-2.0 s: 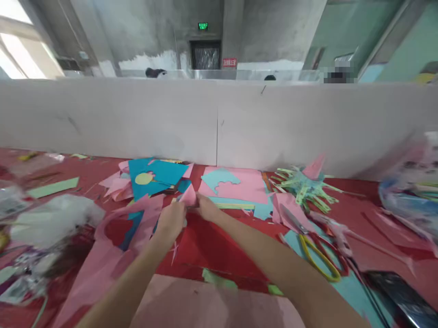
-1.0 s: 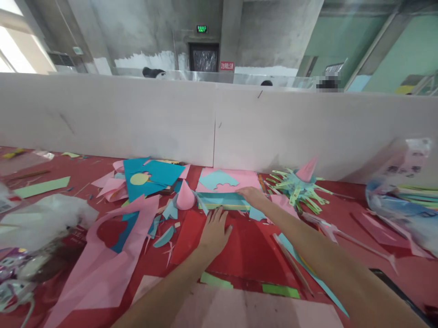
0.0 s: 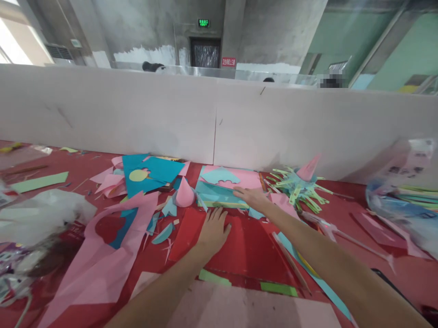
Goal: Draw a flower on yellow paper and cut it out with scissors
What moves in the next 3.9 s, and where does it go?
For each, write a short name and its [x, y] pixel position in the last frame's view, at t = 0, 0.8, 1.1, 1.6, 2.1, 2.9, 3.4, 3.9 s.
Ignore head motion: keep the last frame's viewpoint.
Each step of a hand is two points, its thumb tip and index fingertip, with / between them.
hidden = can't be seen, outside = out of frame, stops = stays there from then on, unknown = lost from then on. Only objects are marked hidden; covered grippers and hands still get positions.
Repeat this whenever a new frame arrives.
left hand: [228, 223]/[227, 212] [228, 223]/[227, 212] [228, 223]/[229, 213] [202, 203]/[203, 191] [201, 206]/[203, 199] [206, 208]/[209, 202] stops
right hand: [245, 196]/[234, 194] [237, 202]/[232, 197] [232, 208]/[228, 198] [232, 207]/[229, 204] [237, 193]/[234, 191] [235, 199]/[235, 194] [234, 200]/[232, 197] [238, 189]/[232, 187]

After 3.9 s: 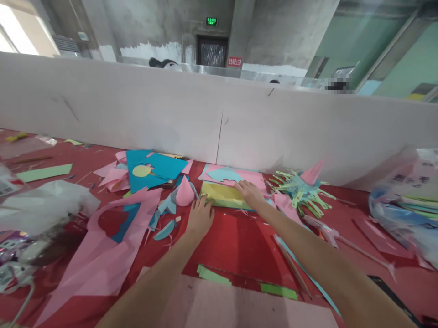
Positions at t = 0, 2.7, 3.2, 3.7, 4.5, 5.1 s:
yellow paper sheet: [222, 193] [240, 272] [241, 273] [242, 243] [254, 239] [258, 242]
left hand: [211, 209]/[213, 202] [209, 249]/[211, 241] [212, 253]/[214, 225] [213, 249]/[213, 227] [221, 257]/[221, 242] [224, 265]/[221, 252]

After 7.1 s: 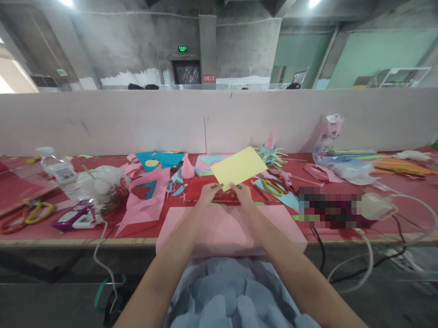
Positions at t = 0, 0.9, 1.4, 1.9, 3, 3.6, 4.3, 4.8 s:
yellow paper sheet: [238, 168] [239, 166] [243, 172] [240, 171] [227, 172] [225, 169] [225, 170] [225, 183]
left hand: [224, 185]/[223, 188] [226, 187]/[223, 187] [228, 189]/[225, 189] [228, 187]/[223, 188] [222, 181]/[221, 178] [210, 175]/[210, 173] [199, 174]/[205, 171] [196, 173]/[204, 170]

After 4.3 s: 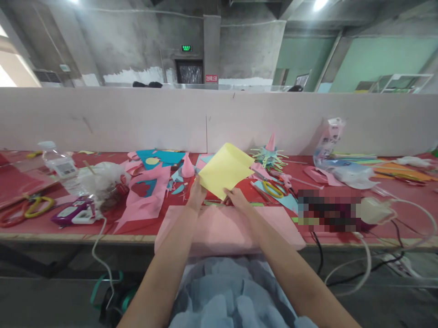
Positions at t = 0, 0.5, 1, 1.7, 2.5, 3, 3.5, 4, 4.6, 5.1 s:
yellow paper sheet: [226, 170] [225, 183] [229, 182] [224, 179] [223, 179] [221, 177] [223, 168] [226, 168] [225, 169] [223, 171]
left hand: [199, 173]/[206, 171] [197, 172]/[205, 170] [212, 180]/[216, 177] [212, 191]/[213, 188] [213, 190]/[215, 189] [213, 196]/[215, 189] [223, 187]/[222, 181] [226, 189]/[224, 184] [223, 187]/[223, 184] [217, 181]/[218, 179]
right hand: [222, 189]/[225, 201] [228, 188]/[220, 192] [232, 194]/[231, 196] [230, 199]/[231, 203] [231, 197]/[231, 200] [230, 194]/[230, 199] [231, 186]/[228, 192] [226, 190]/[227, 201] [226, 190]/[231, 204] [226, 192]/[231, 206]

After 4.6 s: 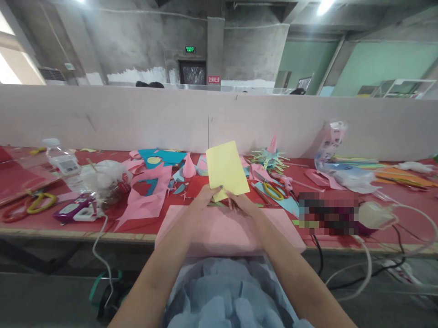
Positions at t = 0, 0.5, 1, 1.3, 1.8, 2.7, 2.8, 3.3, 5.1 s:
yellow paper sheet: [227, 169] [224, 172] [223, 172] [222, 170] [220, 169] [212, 171] [212, 172] [216, 169] [212, 173]
left hand: [224, 188]/[224, 185] [218, 182]/[219, 180] [213, 179]/[213, 177] [217, 181]/[216, 179] [223, 185]/[220, 183] [229, 186]/[233, 193] [228, 186]/[233, 194] [221, 180]/[219, 174] [188, 177]/[194, 170]
right hand: [227, 191]/[231, 205] [226, 192]/[232, 207] [226, 192]/[232, 205] [235, 183]/[237, 193] [236, 183]/[233, 185] [228, 189]/[228, 201] [227, 189]/[227, 201] [228, 187]/[225, 196] [227, 189]/[226, 197]

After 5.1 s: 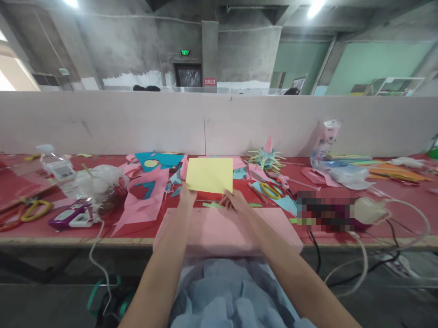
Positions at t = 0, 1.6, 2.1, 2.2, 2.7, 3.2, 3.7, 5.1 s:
yellow paper sheet: [209, 175] [218, 177] [221, 186] [221, 186] [222, 186] [219, 175] [220, 166] [223, 166]
left hand: [185, 179]/[191, 172] [210, 180]/[208, 175] [208, 181]/[208, 172] [207, 180]/[202, 169] [216, 187]/[213, 184] [212, 185]/[211, 184] [220, 185]/[217, 181] [223, 187]/[220, 182]
right hand: [224, 190]/[224, 198] [241, 180]/[234, 184] [234, 184]/[233, 185] [235, 184]/[234, 185] [235, 186]/[235, 181] [235, 185]/[235, 181] [236, 183]/[237, 186] [229, 189]/[231, 192]

